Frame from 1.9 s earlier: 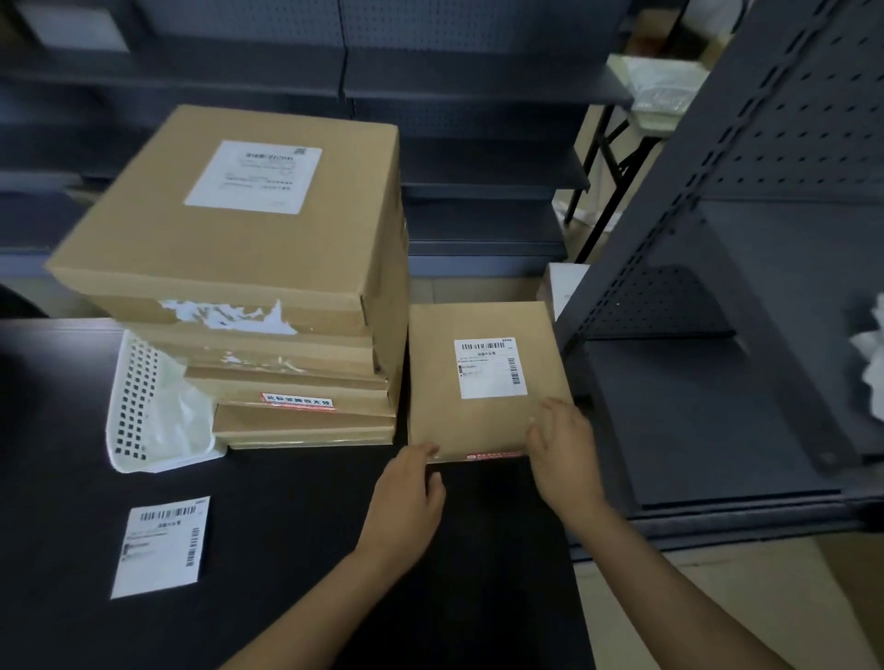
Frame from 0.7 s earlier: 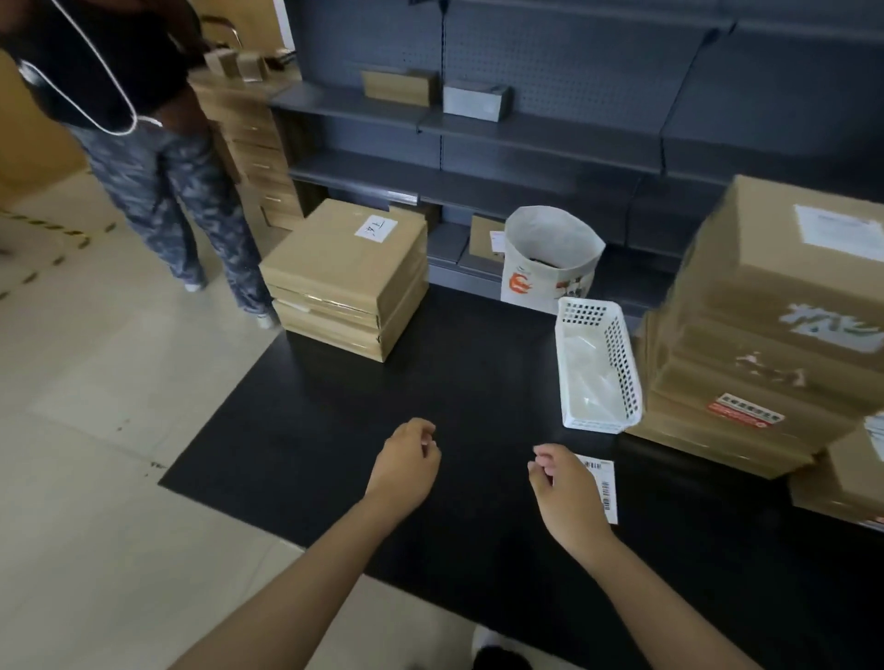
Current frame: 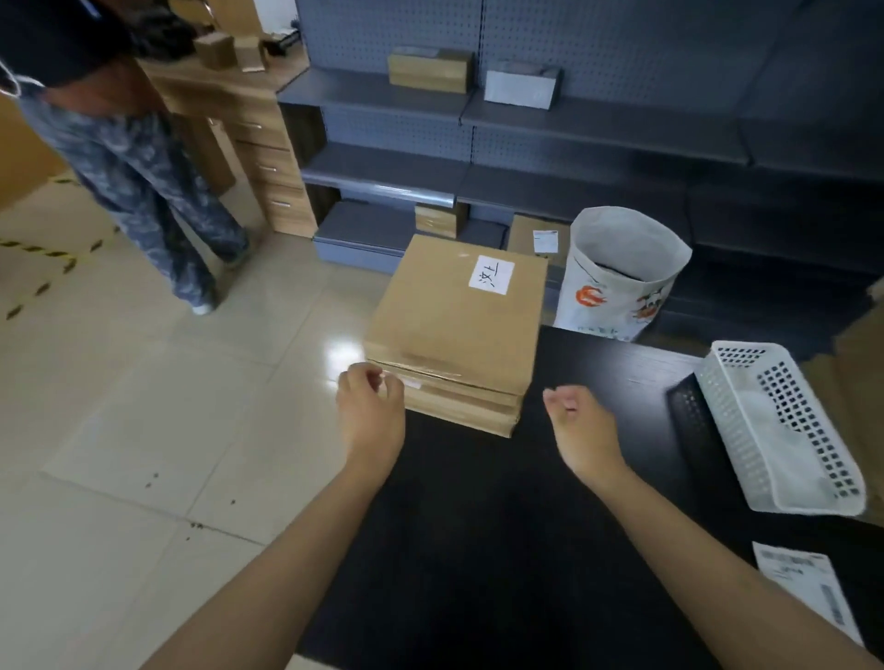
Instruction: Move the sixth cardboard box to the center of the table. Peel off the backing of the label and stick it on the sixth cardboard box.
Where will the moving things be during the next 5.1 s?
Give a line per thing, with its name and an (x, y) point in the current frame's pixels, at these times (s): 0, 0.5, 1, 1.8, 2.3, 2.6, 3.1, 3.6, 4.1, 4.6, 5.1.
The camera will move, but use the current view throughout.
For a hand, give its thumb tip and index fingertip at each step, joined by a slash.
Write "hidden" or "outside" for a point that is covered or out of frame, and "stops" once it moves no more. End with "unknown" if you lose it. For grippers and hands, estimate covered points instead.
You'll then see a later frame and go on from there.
cardboard box with handwritten note: (459, 315) (457, 312) (547, 376) (657, 560) (663, 553) stops
white barcode shipping label: (809, 591) (809, 591) (809, 591) (809, 591) (809, 591) (793, 597) (822, 600) (839, 528) (692, 529) (643, 539) (649, 538)
left hand: (385, 376)/(381, 374) (387, 316)/(384, 316) (469, 383)/(464, 368) (597, 602)/(564, 566) (628, 580)/(592, 526) (765, 581)/(751, 532) (827, 610)/(811, 568) outside (727, 535)/(734, 507) (670, 550)/(682, 520) (680, 549)/(688, 518)
right hand: (551, 392)/(555, 395) (507, 348)/(519, 354) (620, 448)/(623, 439) (758, 646)/(764, 627) (821, 627)/(808, 624) (829, 612)/(849, 613) (861, 619)/(874, 625) outside/(876, 546) (743, 533)/(711, 522) (695, 551)/(682, 550) (703, 547)/(685, 547)

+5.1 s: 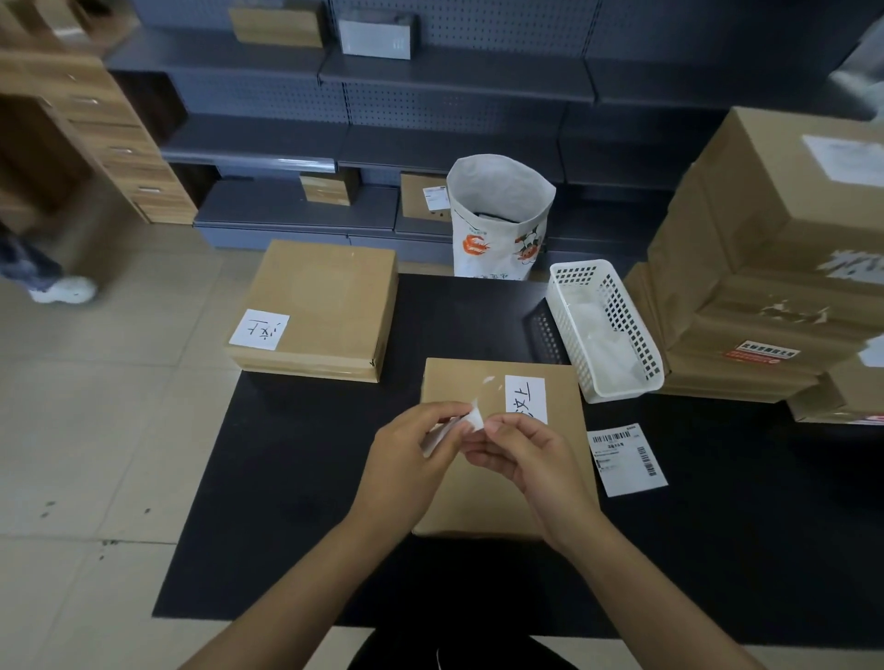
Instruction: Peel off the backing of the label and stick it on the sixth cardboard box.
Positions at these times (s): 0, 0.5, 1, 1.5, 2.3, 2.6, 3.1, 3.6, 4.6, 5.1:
white barcode shipping label: (454, 428) (453, 420) (470, 468) (469, 422) (465, 364) (492, 346) (507, 354) (494, 341) (483, 457) (485, 460)
translucent label backing sheet: hidden (478, 416) (474, 467) (481, 415) (621, 360) (620, 295) (592, 319) (609, 347) stops
left hand: (466, 428)/(473, 402) (475, 421)/(474, 393) (479, 426)/(482, 420) (413, 399)/(421, 396) (441, 353)/(446, 356) (470, 338)/(474, 343) (484, 346)/(488, 349) (471, 340)/(476, 340) (452, 440)/(450, 451) (457, 451)/(444, 458)
right hand: (488, 423)/(472, 426) (490, 418)/(475, 426) (482, 424)/(475, 432) (531, 421)/(513, 406) (645, 362)/(641, 357) (633, 292)/(628, 288) (591, 328)/(578, 323) (585, 346)/(582, 336) (510, 442)/(509, 452) (508, 445)/(519, 464)

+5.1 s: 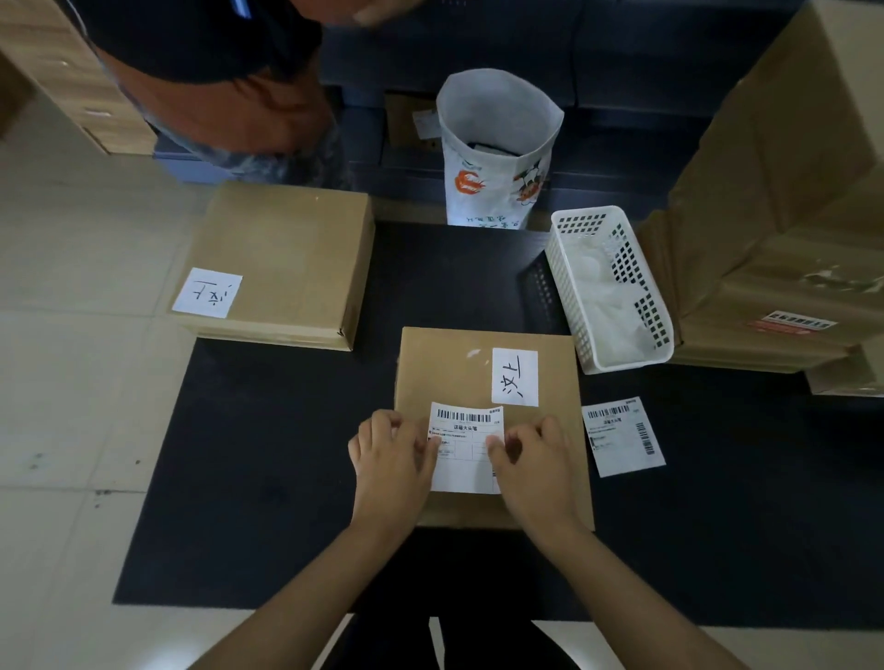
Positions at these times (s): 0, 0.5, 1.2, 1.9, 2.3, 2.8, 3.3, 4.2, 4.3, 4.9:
left hand: (433, 438)/(420, 446) (433, 444)/(417, 453) (446, 454)/(439, 414) (447, 456)/(430, 411) (438, 453)/(420, 409) (463, 471)/(455, 424) (438, 464)/(433, 413) (429, 502)/(428, 452) (436, 506)/(430, 452) (456, 537)/(453, 481)
right hand: (491, 432)/(503, 452) (493, 436)/(514, 443) (465, 453)/(480, 413) (475, 456)/(500, 408) (486, 454)/(505, 411) (466, 465)/(471, 420) (499, 459)/(507, 414) (495, 496)/(507, 444) (496, 492)/(513, 442) (506, 522)/(506, 472)

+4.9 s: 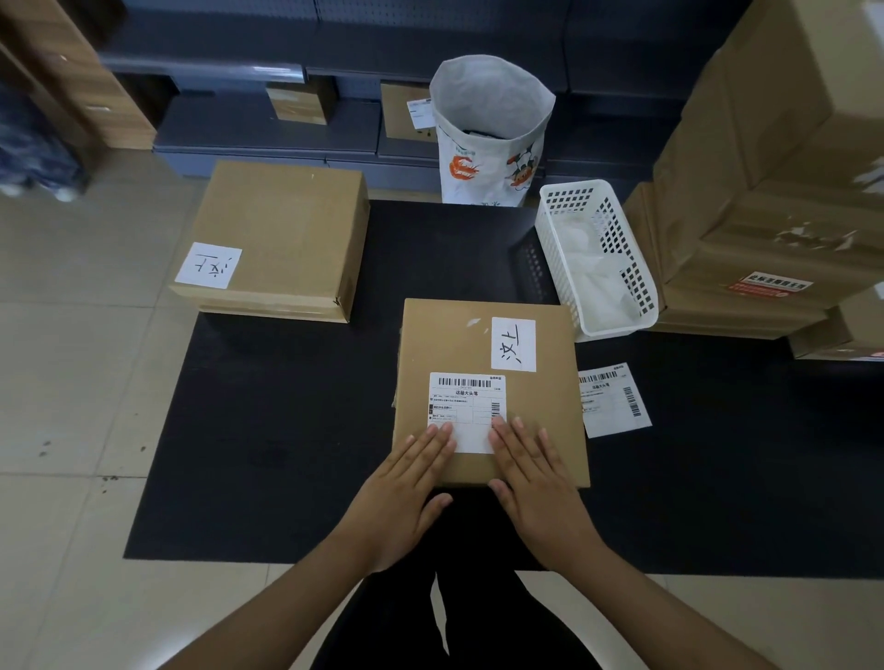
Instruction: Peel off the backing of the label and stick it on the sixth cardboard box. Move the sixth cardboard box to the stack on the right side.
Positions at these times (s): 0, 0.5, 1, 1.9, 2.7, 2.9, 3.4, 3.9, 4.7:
cardboard box with handwritten note: (489, 391) (489, 391) (489, 392) (528, 407) outside outside outside outside outside
white barcode shipping label: (467, 412) (467, 412) (467, 412) (506, 423) outside outside outside outside outside
left hand: (448, 486)/(445, 436) (444, 484)/(440, 434) (414, 427)/(375, 395) (437, 425)/(431, 392) outside outside outside outside outside/(883, 252)
right hand: (496, 473)/(496, 429) (500, 471)/(501, 428) (558, 433)/(593, 420) (614, 457)/(627, 452) outside outside outside outside outside

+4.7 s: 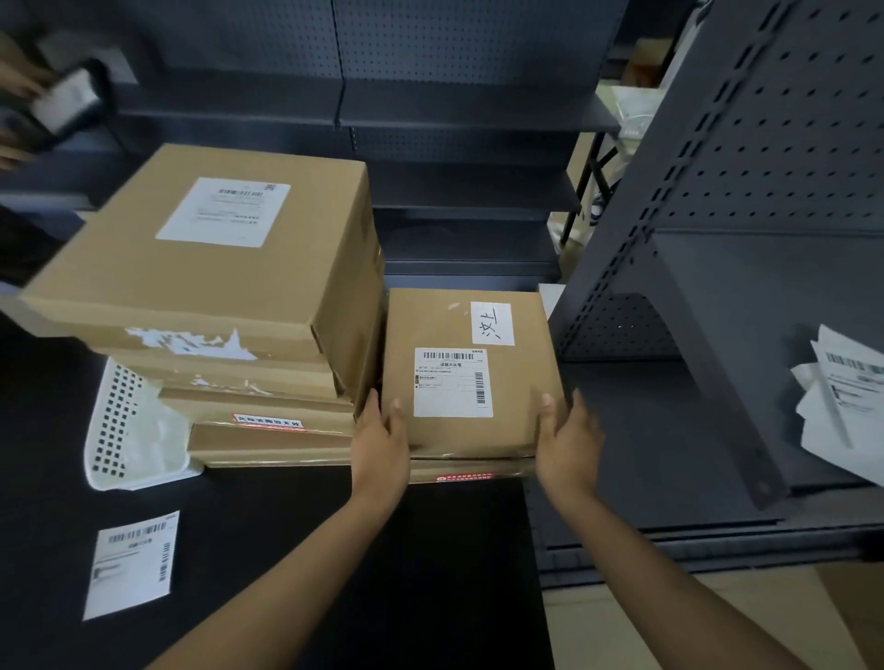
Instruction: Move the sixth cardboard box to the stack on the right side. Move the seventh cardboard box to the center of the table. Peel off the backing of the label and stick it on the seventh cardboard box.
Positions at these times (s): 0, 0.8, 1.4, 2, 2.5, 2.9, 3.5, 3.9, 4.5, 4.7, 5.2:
cardboard box with handwritten note: (468, 373) (482, 411) stops
left hand: (396, 398)/(373, 385) outside/(39, 640) outside outside outside outside outside outside outside outside outside
right hand: (548, 395)/(577, 390) (260, 565)/(267, 529) outside outside outside outside outside outside outside outside outside

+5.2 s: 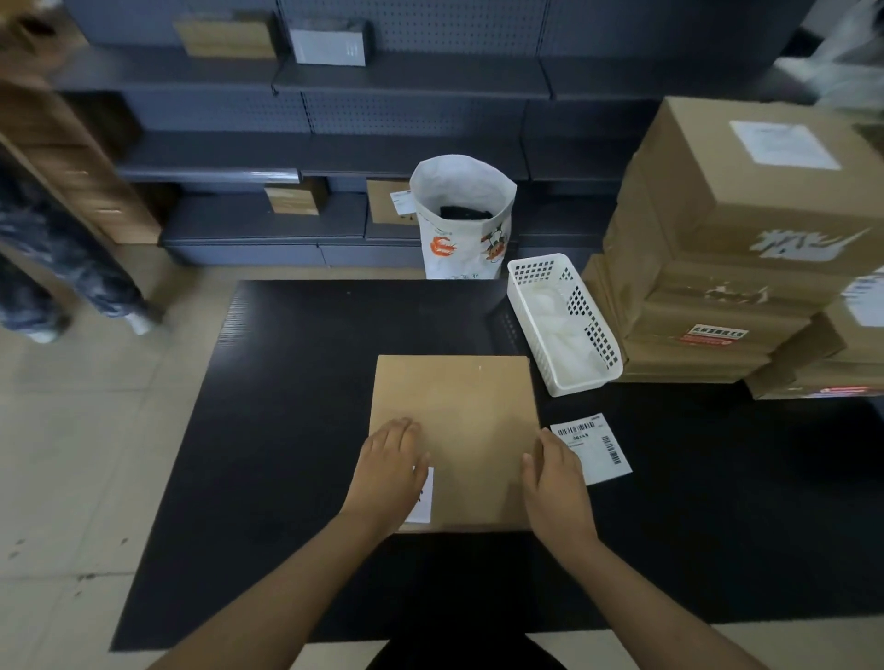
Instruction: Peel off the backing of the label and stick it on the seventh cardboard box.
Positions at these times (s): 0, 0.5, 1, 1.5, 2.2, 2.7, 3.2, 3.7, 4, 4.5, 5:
white barcode shipping label: (593, 449) (593, 449) (588, 451) (604, 400) (396, 420) (397, 413) (389, 421) (385, 424) (383, 430) (394, 443) (404, 433)
left hand: (424, 450)/(418, 420) (500, 440)/(487, 428) (509, 430)/(494, 422) (519, 414)/(505, 402) (395, 424)/(401, 403) (389, 435)/(406, 410) (390, 455)/(412, 418) (383, 474)/(409, 425) (382, 481)/(406, 428) (401, 439)/(410, 414) (397, 427)/(406, 430)
right hand: (528, 452)/(541, 426) (599, 451)/(611, 433) (617, 463)/(624, 459) (621, 390)/(622, 392) (400, 415)/(397, 424) (408, 420)/(400, 425) (420, 422)/(409, 428) (415, 426)/(404, 435) (413, 429)/(401, 444) (410, 424)/(401, 434) (407, 425)/(404, 438)

